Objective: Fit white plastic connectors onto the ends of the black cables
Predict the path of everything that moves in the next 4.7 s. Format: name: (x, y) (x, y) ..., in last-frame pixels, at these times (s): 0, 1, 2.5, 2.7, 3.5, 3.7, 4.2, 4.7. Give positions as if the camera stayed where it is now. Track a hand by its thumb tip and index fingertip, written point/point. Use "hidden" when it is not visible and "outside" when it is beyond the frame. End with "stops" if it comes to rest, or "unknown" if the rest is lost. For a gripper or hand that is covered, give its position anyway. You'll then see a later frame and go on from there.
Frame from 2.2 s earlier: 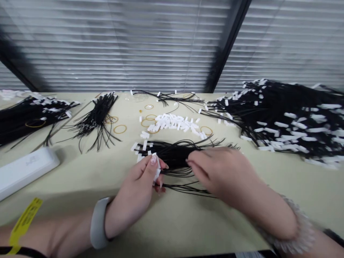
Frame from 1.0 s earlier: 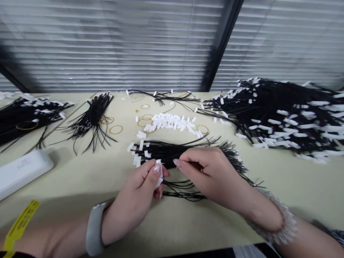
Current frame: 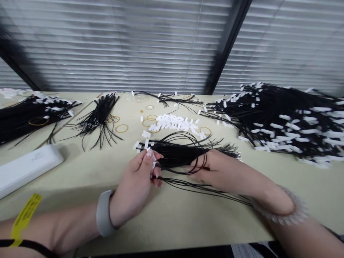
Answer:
black cable bunch with white connectors: (182, 169) (189, 188) (181, 176) (182, 187) (182, 191) (182, 191) (179, 196) (170, 186)
left hand: (156, 149)/(160, 158) (159, 152)/(165, 163) (153, 145)/(159, 157) (159, 149)/(163, 163) (161, 153)/(164, 169) (161, 154)/(164, 170) (166, 157)/(164, 174) (159, 151)/(165, 163)

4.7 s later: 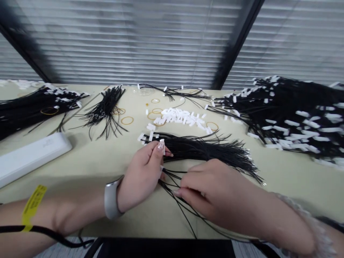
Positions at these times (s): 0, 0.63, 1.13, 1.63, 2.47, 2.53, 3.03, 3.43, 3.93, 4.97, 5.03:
black cable bunch with white connectors: (174, 178) (180, 166) (182, 161) (187, 176) (186, 183) (186, 183) (187, 184) (185, 184) (180, 186) (179, 162) (181, 162)
left hand: (164, 142)/(169, 155) (161, 138)/(166, 151) (158, 135)/(165, 149) (164, 139)/(169, 154) (168, 146)/(170, 162) (168, 146)/(169, 162) (170, 146)/(169, 163) (170, 146)/(169, 163) (170, 148)/(167, 166) (155, 136)/(161, 144) (155, 137)/(161, 145)
right hand: (183, 189)/(198, 202) (179, 190)/(193, 207) (227, 149)/(232, 156) unknown

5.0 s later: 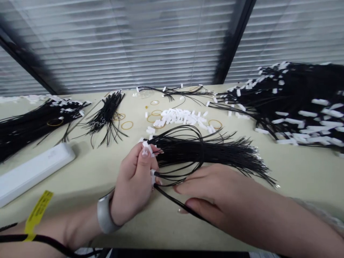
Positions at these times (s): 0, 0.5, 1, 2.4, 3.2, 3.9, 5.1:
left hand: (149, 144)/(158, 150) (140, 151)/(156, 154) unknown
right hand: (187, 199)/(196, 213) (178, 202)/(181, 214) unknown

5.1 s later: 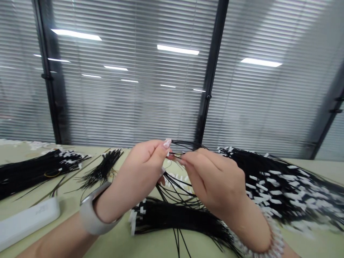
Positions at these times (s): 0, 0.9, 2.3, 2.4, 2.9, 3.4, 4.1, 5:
black cable bunch with white connectors: (176, 176) (179, 148) (161, 196) (160, 203) (161, 215) (161, 221) (157, 188) (150, 179)
left hand: (173, 139)/(167, 163) (155, 127)/(161, 140) (148, 186)/(152, 197) (149, 189)/(153, 200) (151, 193)/(154, 205) (153, 195)/(156, 206) (134, 173)/(141, 180) (133, 173)/(137, 177)
right hand: (185, 161)/(181, 163) (180, 188)/(194, 203) (164, 201)/(163, 208) (165, 201)/(164, 209) (167, 200)/(171, 211) (165, 203)/(169, 217) (165, 229)/(176, 237) (182, 193)/(183, 200)

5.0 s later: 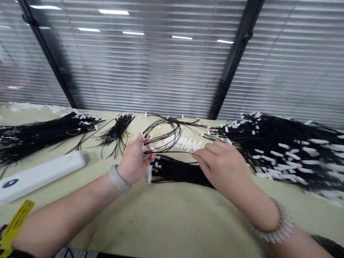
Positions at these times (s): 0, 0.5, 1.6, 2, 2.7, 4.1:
black cable bunch with white connectors: (164, 140) (162, 139) (182, 158) (181, 176) (180, 184) (175, 152)
left hand: (145, 134)/(150, 138) (146, 137)/(148, 141) (160, 143)/(164, 153) (167, 149)/(169, 162) (171, 157)/(172, 171) (155, 139)/(161, 150)
right hand: (200, 155)/(200, 162) (188, 174)/(195, 185) (215, 151)/(219, 128) (185, 162)/(184, 168) (181, 165)/(181, 172) (183, 179)/(192, 189)

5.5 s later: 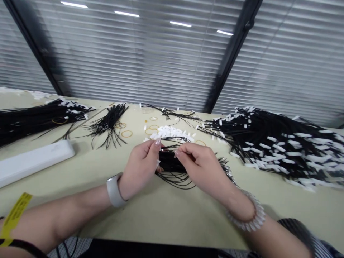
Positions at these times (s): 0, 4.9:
right hand: (177, 152)/(182, 162) (195, 132)/(196, 120)

